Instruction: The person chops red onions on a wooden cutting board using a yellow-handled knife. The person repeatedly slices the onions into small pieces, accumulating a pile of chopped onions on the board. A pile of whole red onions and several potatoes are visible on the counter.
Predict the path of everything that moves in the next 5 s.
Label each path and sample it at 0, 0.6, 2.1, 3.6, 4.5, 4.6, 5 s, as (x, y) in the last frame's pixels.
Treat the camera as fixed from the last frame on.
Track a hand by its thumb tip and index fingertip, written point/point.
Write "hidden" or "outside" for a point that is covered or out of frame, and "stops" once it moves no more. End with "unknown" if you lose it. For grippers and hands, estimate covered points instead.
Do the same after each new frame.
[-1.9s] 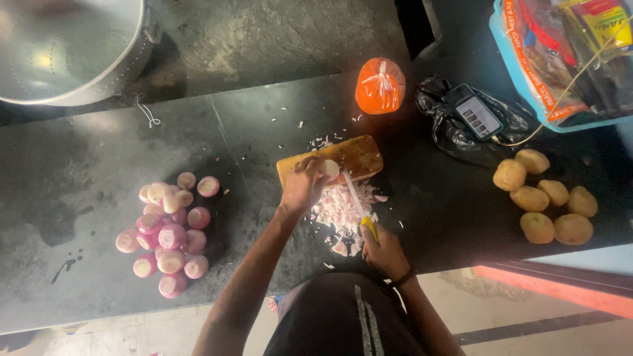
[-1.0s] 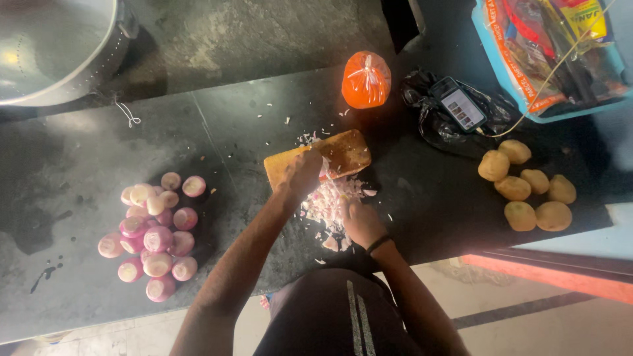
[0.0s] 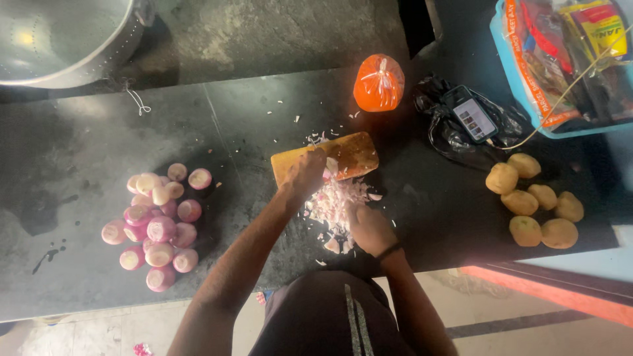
yellow-handled knife: (342, 196) (339, 194) (361, 199) (332, 192) (341, 202) (341, 203) (347, 203)
left hand: (322, 174)/(320, 162) (319, 175)/(316, 161) (326, 178)/(335, 157) (321, 172)/(326, 160) (318, 170)/(316, 155) (316, 171)/(316, 157) (322, 172)/(321, 161)
right hand: (351, 206)/(355, 221) (345, 200)/(350, 221) (376, 209)/(361, 232) (342, 199)/(327, 221) (352, 215)/(349, 234) stops

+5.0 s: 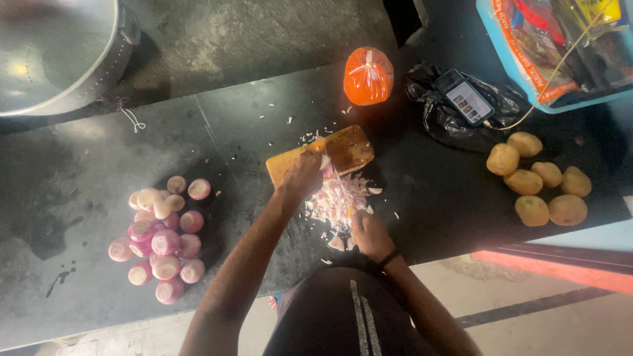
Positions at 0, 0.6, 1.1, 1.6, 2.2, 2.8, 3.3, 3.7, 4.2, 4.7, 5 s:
yellow-handled knife: (348, 200) (346, 196) (346, 197) (340, 193) (362, 196) (364, 194) (345, 188) (343, 183) (348, 185) (363, 195) (347, 183)
peeled red onion half: (324, 164) (323, 166) (331, 163) (333, 162) (339, 166) (334, 159) (332, 161) (332, 158) (335, 159) (341, 159) (337, 152)
left hand: (321, 171)/(320, 160) (316, 172)/(318, 165) (323, 174)/(321, 164) (325, 174)/(325, 155) (331, 177)/(331, 167) (331, 174)/(328, 165) (330, 170)/(329, 163) (332, 172)/(327, 162) (332, 169)/(326, 153) (331, 175)/(333, 154) (328, 165)/(331, 155)
right hand: (354, 213)/(356, 230) (352, 200)/(355, 212) (349, 209)/(350, 205) (341, 199)/(347, 202) (367, 199)/(373, 213) (377, 204)/(381, 215) (354, 199)/(357, 200) (349, 198)/(350, 184) (358, 186)/(358, 209) (373, 208)/(374, 218) (356, 195)/(359, 216)

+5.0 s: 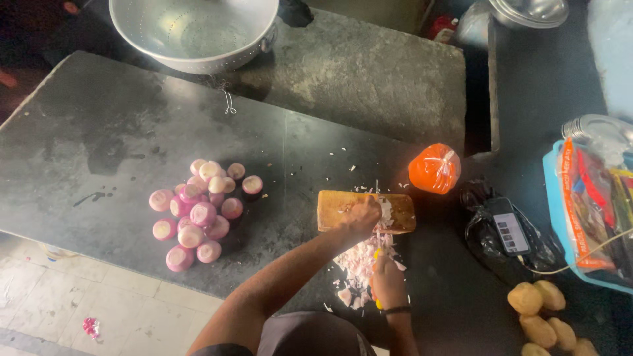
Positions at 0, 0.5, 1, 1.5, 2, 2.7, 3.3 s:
yellow-handled knife: (378, 244) (381, 261) (373, 244) (373, 257) (368, 243) (382, 267) (381, 264)
peeled red onion half: (379, 214) (377, 218) (375, 221) (372, 222) (370, 222) (373, 228) (372, 229)
right hand: (382, 260)/(374, 281) (387, 271)/(381, 294) (373, 253)/(371, 263) (376, 276)/(376, 279) (366, 255)/(365, 264) (386, 284)/(387, 287) (382, 288)/(384, 287)

